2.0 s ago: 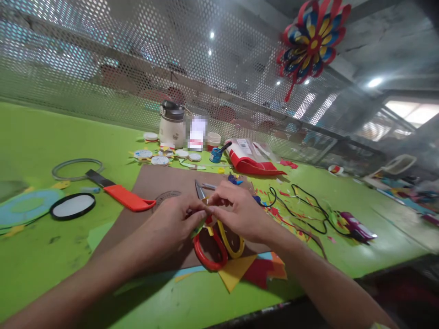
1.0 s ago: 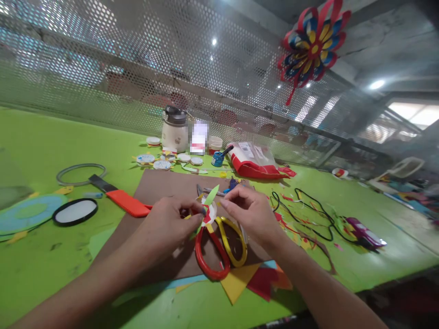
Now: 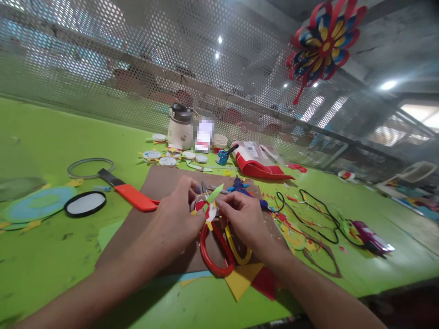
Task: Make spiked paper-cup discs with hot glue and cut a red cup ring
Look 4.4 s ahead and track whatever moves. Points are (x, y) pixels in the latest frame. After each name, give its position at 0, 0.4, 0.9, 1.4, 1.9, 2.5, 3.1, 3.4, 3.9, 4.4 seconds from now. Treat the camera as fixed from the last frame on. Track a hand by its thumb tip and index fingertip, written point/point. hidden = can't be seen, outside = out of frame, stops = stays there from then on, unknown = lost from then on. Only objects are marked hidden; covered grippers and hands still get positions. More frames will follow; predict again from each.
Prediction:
left hand: (201, 209)/(198, 198) (200, 210)/(200, 199) (205, 212)/(202, 201) (205, 212)/(203, 202) (205, 212)/(201, 202) (206, 214)/(203, 202) (205, 214)/(206, 202) (205, 212)/(204, 199) (211, 205)/(202, 189) (213, 203)/(204, 187)
right hand: (215, 201)/(219, 209) (217, 204)/(220, 213) (216, 205)/(220, 215) (217, 208)/(219, 215) (218, 205)/(219, 214) (217, 212)/(220, 219) (217, 213)/(220, 219) (216, 211)/(218, 216) (212, 204)/(219, 211) (218, 200)/(220, 208)

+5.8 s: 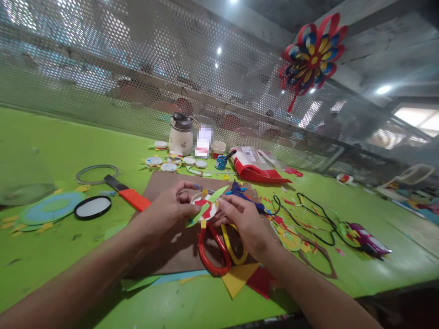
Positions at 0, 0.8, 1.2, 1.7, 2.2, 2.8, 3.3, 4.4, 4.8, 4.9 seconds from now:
paper disc with green strip and yellow spikes: (205, 207) (204, 222) (206, 231) (207, 230) (201, 228) (204, 221) (212, 201) (193, 197) (194, 196) (186, 190)
left hand: (212, 205)/(202, 189) (204, 223)/(206, 201) (205, 230)/(213, 206) (211, 231)/(215, 201) (203, 229)/(211, 202) (209, 208)/(210, 192) (217, 206)/(216, 206) (201, 199)/(193, 196) (198, 197)/(189, 191) (191, 191)/(182, 186)
right hand: (216, 201)/(214, 208) (220, 208)/(220, 198) (208, 215)/(209, 211) (213, 211)/(212, 210) (224, 198)/(220, 203) (204, 230)/(208, 209) (211, 206)/(215, 193) (230, 192)/(228, 195) (245, 179)/(242, 193) (242, 180)/(241, 192)

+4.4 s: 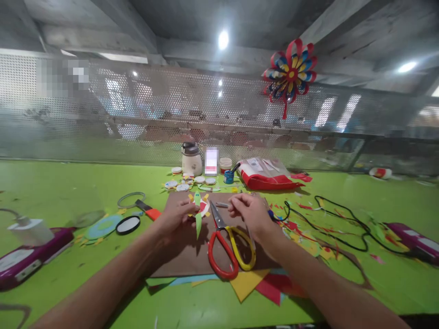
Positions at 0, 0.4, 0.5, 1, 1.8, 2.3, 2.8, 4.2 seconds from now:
paper disc with green strip and yellow spikes: (200, 207) (199, 206) (193, 202) (192, 198) (164, 187) (152, 182) (184, 196) (186, 196)
left hand: (206, 209)/(199, 207) (202, 207)/(195, 203) (197, 202)/(190, 199) (196, 200)/(188, 201) (167, 185)/(161, 183) (156, 181)/(145, 183) (187, 196)/(182, 194) (189, 199)/(185, 198)
right hand: (229, 199)/(230, 203) (238, 186)/(241, 200) (236, 188)/(239, 199) (293, 147)/(292, 150) (386, 167)/(336, 198) unknown

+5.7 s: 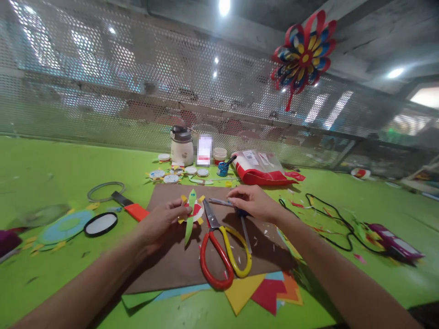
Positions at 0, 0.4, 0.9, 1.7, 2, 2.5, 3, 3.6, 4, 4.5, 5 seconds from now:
paper disc with green strip and yellow spikes: (193, 211) (193, 211) (194, 212) (194, 211) (194, 212) (193, 211) (186, 207) (183, 206) (181, 203) (194, 207) (197, 210)
white patterned paper-cup bottom: (203, 172) (203, 172) (203, 172) (203, 172) (203, 172) (203, 172) (203, 172) (201, 175) (208, 176) (228, 204) (211, 215)
left hand: (196, 211)/(194, 208) (196, 211)/(196, 209) (197, 212)/(196, 211) (196, 212)/(196, 211) (197, 212)/(196, 212) (197, 212)/(196, 209) (191, 207)/(189, 206) (189, 204)/(189, 203) (187, 203)/(185, 203) (199, 208)/(195, 208) unknown
right hand: (231, 201)/(227, 202) (231, 200)/(228, 202) (231, 200)/(228, 202) (231, 202)/(227, 203) (231, 202)/(227, 203) (229, 203)/(225, 205) (214, 180)/(216, 182) (197, 175)/(198, 173) (208, 186)/(203, 169) (229, 216)/(225, 188) (213, 227)/(211, 202)

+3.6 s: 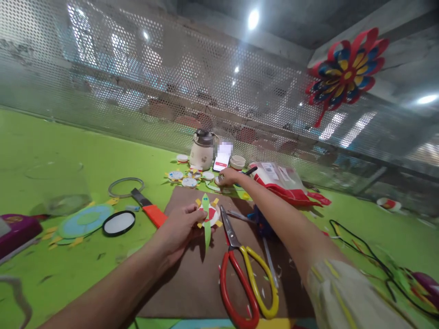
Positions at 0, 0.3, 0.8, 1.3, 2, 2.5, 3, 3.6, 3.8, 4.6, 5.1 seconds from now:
paper disc with green strip and yellow spikes: (208, 215) (206, 211) (219, 217) (222, 222) (227, 229) (226, 231) (225, 230) (229, 233) (231, 233) (235, 234) (235, 233)
white patterned paper-cup bottom: (219, 180) (231, 183) (268, 226) (254, 238) (250, 234) (265, 221) (254, 230) (240, 236) (241, 236) stops
left hand: (214, 214)/(213, 212) (212, 211)/(209, 211) (224, 220)/(220, 219) unknown
right hand: (215, 180)/(216, 178) (230, 194)/(227, 176) (259, 236)/(260, 204) (244, 247)/(247, 218) (238, 245)/(245, 217) (254, 233)/(261, 207) (247, 242)/(252, 215) (234, 247)/(238, 223) (236, 248)/(238, 224) (237, 247)/(241, 221) (239, 248)/(239, 220)

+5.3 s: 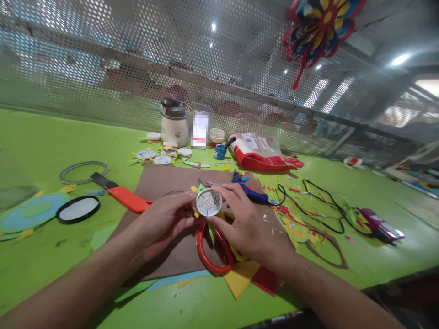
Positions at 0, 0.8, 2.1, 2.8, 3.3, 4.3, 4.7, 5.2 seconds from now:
paper disc with green strip and yellow spikes: (205, 203) (206, 203) (205, 192) (213, 194) (224, 217) (223, 218) (208, 207) (211, 204)
white patterned paper-cup bottom: (209, 202) (209, 202) (207, 199) (213, 201) (224, 220) (221, 220) (208, 206) (210, 203)
left hand: (203, 195)/(211, 193) (203, 194)/(213, 192) (216, 200)/(220, 188) (215, 207)/(217, 188) (232, 215)/(237, 208) (227, 214)/(234, 208) (212, 203)/(214, 194) (210, 207)/(211, 193)
right hand: (210, 215)/(211, 188) (209, 216)/(213, 189) (214, 216)/(216, 186) (229, 207)/(228, 199) (229, 195)/(228, 199) (229, 193)/(229, 195) (224, 198)/(222, 204) (219, 204)/(209, 206)

